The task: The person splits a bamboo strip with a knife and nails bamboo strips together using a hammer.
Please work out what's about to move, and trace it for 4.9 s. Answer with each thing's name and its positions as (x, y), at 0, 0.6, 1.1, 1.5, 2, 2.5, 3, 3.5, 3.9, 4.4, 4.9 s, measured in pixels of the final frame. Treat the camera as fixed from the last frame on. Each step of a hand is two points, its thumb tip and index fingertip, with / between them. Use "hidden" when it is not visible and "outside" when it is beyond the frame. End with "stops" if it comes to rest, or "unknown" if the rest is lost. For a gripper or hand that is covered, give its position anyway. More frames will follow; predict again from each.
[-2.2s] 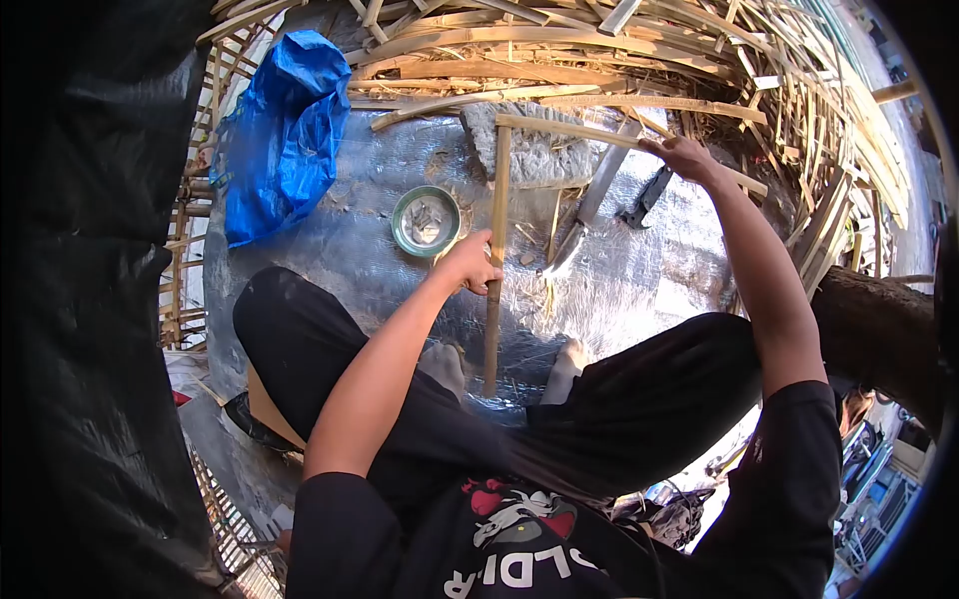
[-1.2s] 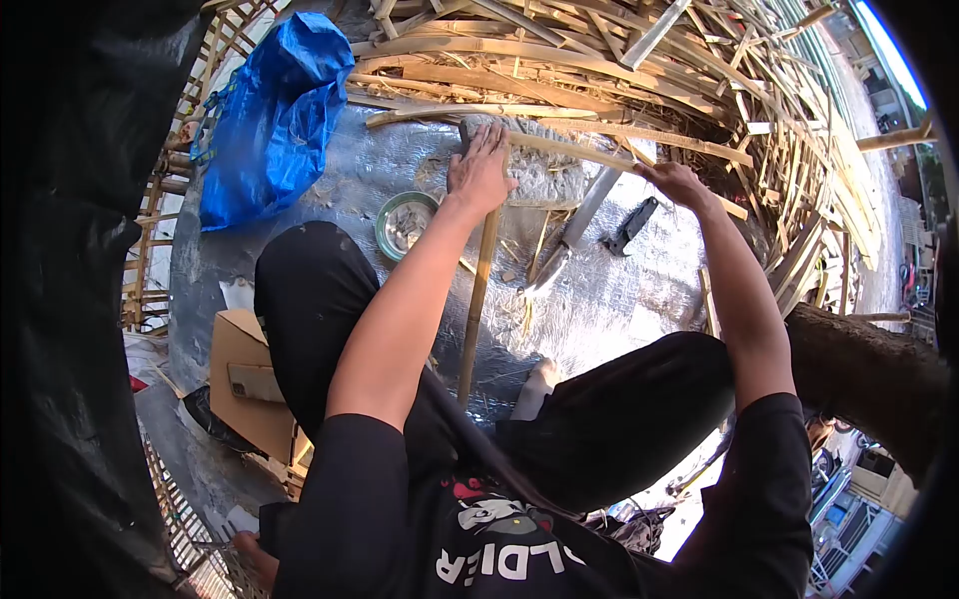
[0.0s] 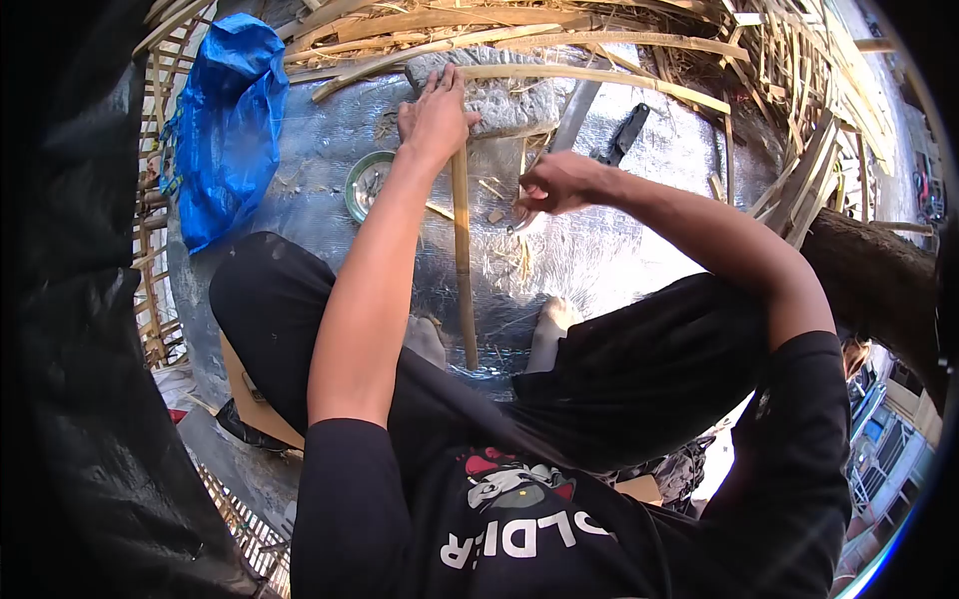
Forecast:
thick bamboo strip: hidden hidden hidden hidden (468, 233) (461, 221) (462, 220) (460, 225) (460, 217) stops
black claw hammer: (625, 135) (601, 165) (440, 97) (329, 184) (355, 192) (354, 189) (338, 186) (315, 135) (426, 39) (513, 67) (492, 53)
right hand: (522, 204)/(539, 196) (615, 174)/(603, 155) (443, 89)/(455, 112) (347, 179)/(348, 163) (371, 190)/(364, 178) (370, 189)/(373, 171) (372, 188)/(371, 176) (336, 134)/(332, 120) (450, 54)/(447, 48) (515, 73)/(519, 66) (473, 71)/(489, 75)

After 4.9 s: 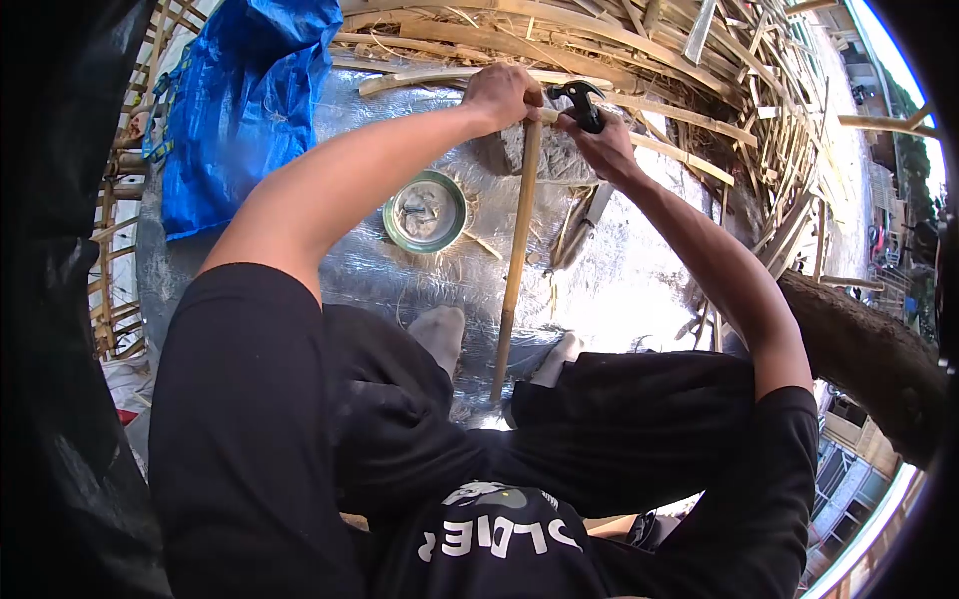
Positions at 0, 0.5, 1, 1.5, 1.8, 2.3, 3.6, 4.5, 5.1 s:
right hand: (561, 120)/(567, 126) (546, 109)/(551, 116) (556, 116)/(559, 116) (549, 114)/(555, 117) (547, 112)/(557, 119) (540, 104)/(554, 118) (566, 118)/(577, 127) (565, 125)/(577, 139) (566, 126)/(580, 134)

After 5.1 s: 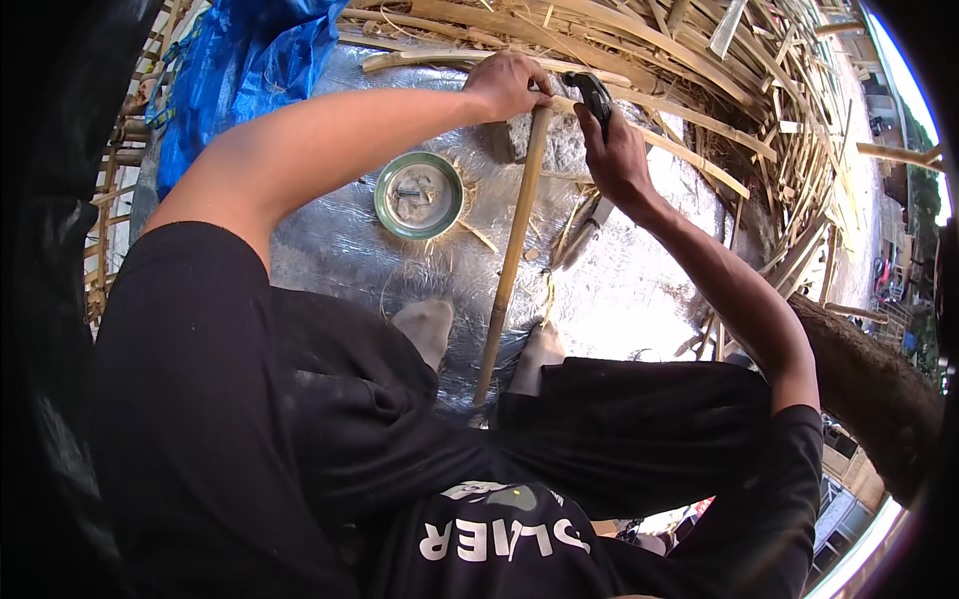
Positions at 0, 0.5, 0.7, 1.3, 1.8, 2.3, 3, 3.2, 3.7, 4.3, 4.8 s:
black claw hammer: (596, 102) (590, 104) (584, 110) (607, 108) (592, 113) (615, 93) (603, 100) (596, 101) (592, 102) (591, 91) (585, 104)
right hand: (577, 113)/(592, 124) (581, 109)/(591, 125) (571, 122)/(590, 137) (589, 112)/(603, 126) (575, 123)/(591, 137) (595, 98)/(601, 109) (587, 106)/(600, 119) (577, 112)/(594, 121) (579, 116)/(592, 126) (572, 97)/(600, 127) (572, 108)/(596, 125)

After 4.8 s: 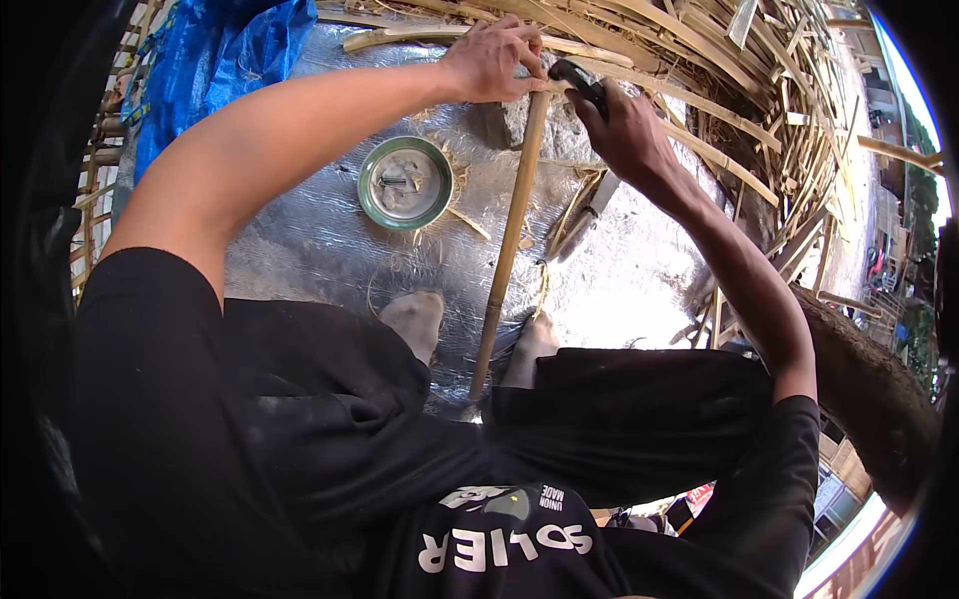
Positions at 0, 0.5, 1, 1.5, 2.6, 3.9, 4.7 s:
thick bamboo strip: (512, 235) (513, 235) (512, 239) (512, 238) (515, 234) (531, 256) (530, 230)
thin pale bamboo strip: (674, 132) (674, 132) (674, 132) (674, 132) (674, 132) (674, 132) (658, 120)
black claw hammer: (589, 88) (581, 85) (588, 83) (592, 84) (582, 89) (618, 88) (655, 65)
left hand: (544, 87)/(537, 80) (543, 92)/(534, 80) (550, 89)/(537, 80) (545, 81)/(526, 70) (552, 92)/(538, 79) (544, 176)/(546, 217) (537, 176)/(542, 215)
right hand: (574, 92)/(599, 112) (571, 102)/(593, 116) (576, 97)/(599, 108) (574, 91)/(590, 103) (571, 107)/(589, 122) (596, 93)/(613, 107) (642, 79)/(630, 91)

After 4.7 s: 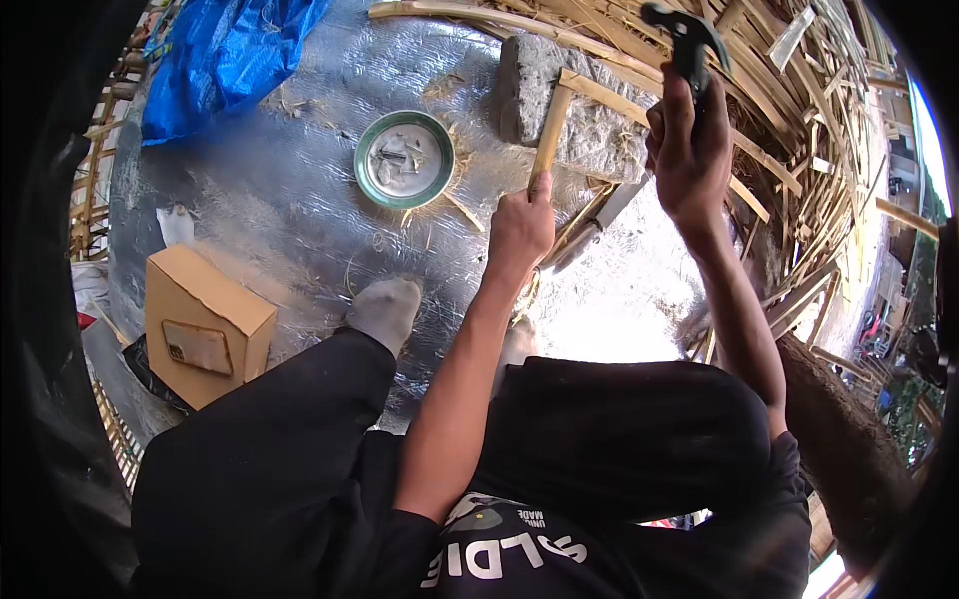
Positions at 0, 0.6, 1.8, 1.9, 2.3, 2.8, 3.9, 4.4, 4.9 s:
thick bamboo strip: (527, 229) (528, 226) (529, 220) (527, 221) (503, 215) (488, 209) (519, 214) (532, 213) (567, 195)
thin pale bamboo strip: (682, 138) (684, 144) (690, 154) (688, 152) (683, 167) (672, 173) (673, 181) (711, 209) (731, 201)
black claw hammer: (689, 67) (687, 147) (611, 97) (652, 101) (729, 190) (713, 172) (718, 188) (771, 240) (776, 238)
left hand: (543, 173)/(543, 216) (545, 170)/(548, 219) (555, 169)/(552, 215) (546, 169)/(545, 225) (530, 167)/(520, 219) (520, 152)/(513, 185) (545, 154)/(535, 184) (572, 154)/(567, 194) (627, 136)/(601, 175)
right hand: (673, 79)/(658, 93) (704, 132)/(668, 141) (600, 100)/(616, 132) (641, 106)/(622, 148) (729, 183)/(706, 215) (705, 168)/(701, 184) (700, 176)/(702, 193) (757, 221)/(752, 241) (760, 222)/(749, 235)

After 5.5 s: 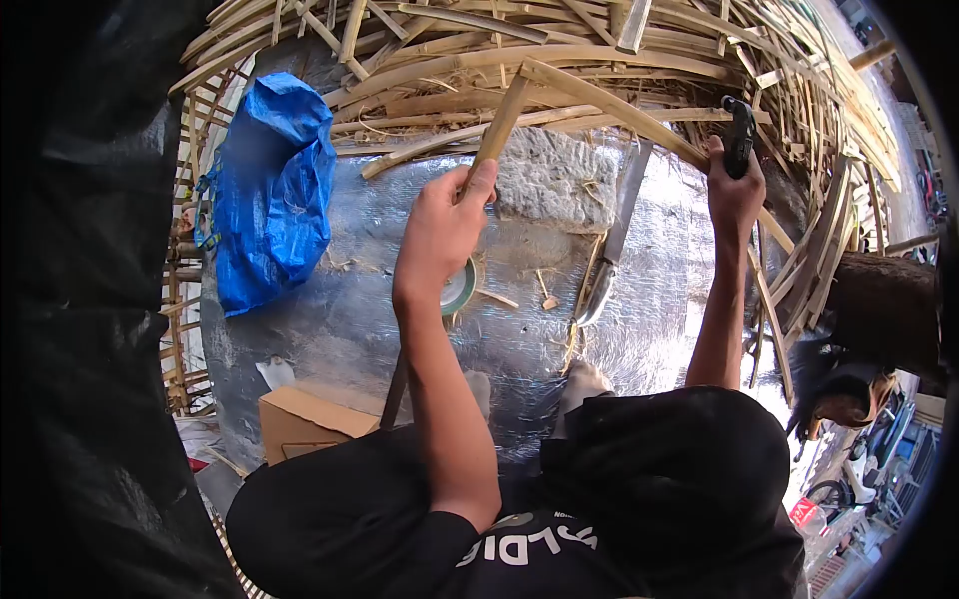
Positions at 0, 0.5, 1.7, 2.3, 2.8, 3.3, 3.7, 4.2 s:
thick bamboo strip: (442, 243) (503, 213) (443, 162) (429, 141) (446, 135) (455, 106) (463, 114) (467, 111)
thin pale bamboo strip: (682, 147) (717, 210) (696, 180) (620, 136) (617, 130) (614, 130) (616, 129) (610, 136)
black claw hammer: (739, 142) (764, 237) (759, 214) (618, 197) (602, 173) (586, 206) (595, 188) (593, 195)
left hand: (483, 160)/(481, 200) (588, 145)/(566, 176) (564, 188)/(566, 187) (526, 188)/(549, 178) (535, 189)/(556, 172) (516, 162)/(558, 174) (509, 164)/(547, 177) (507, 166)/(541, 177)
right hand: (715, 139)/(723, 159) (744, 210)/(743, 221) (737, 194)/(729, 204) (592, 201)/(603, 221) (583, 178)/(600, 180) (585, 197)/(580, 223) (594, 177)/(580, 202) (585, 199)/(584, 214)

